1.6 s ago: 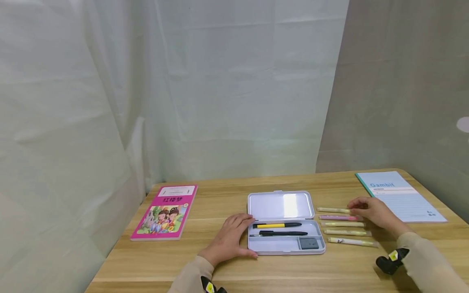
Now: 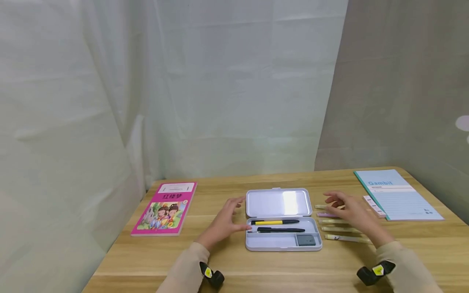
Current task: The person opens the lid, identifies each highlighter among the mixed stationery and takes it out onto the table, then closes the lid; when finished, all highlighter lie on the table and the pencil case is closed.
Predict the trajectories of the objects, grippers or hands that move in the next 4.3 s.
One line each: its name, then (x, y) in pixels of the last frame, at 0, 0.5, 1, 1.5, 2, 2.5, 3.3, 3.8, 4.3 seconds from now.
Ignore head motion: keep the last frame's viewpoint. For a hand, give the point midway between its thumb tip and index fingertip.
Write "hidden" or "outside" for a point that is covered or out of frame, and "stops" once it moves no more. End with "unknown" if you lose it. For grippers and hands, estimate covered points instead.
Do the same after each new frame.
right hand: (317, 202) (306, 206) (302, 209) (303, 210) (305, 211) (306, 210) (306, 195) (303, 188) (302, 191)

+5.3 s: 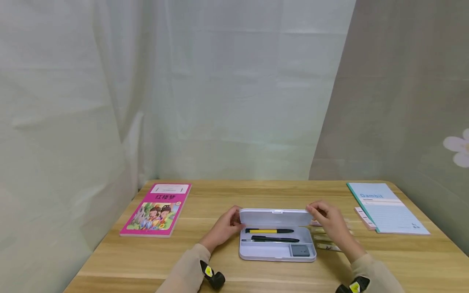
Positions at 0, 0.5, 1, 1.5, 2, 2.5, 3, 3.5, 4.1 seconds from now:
left hand: (238, 221) (239, 223) (242, 232) (247, 232) (248, 240) stops
right hand: (300, 210) (302, 220) (301, 229) (300, 238) (294, 240) (292, 242) stops

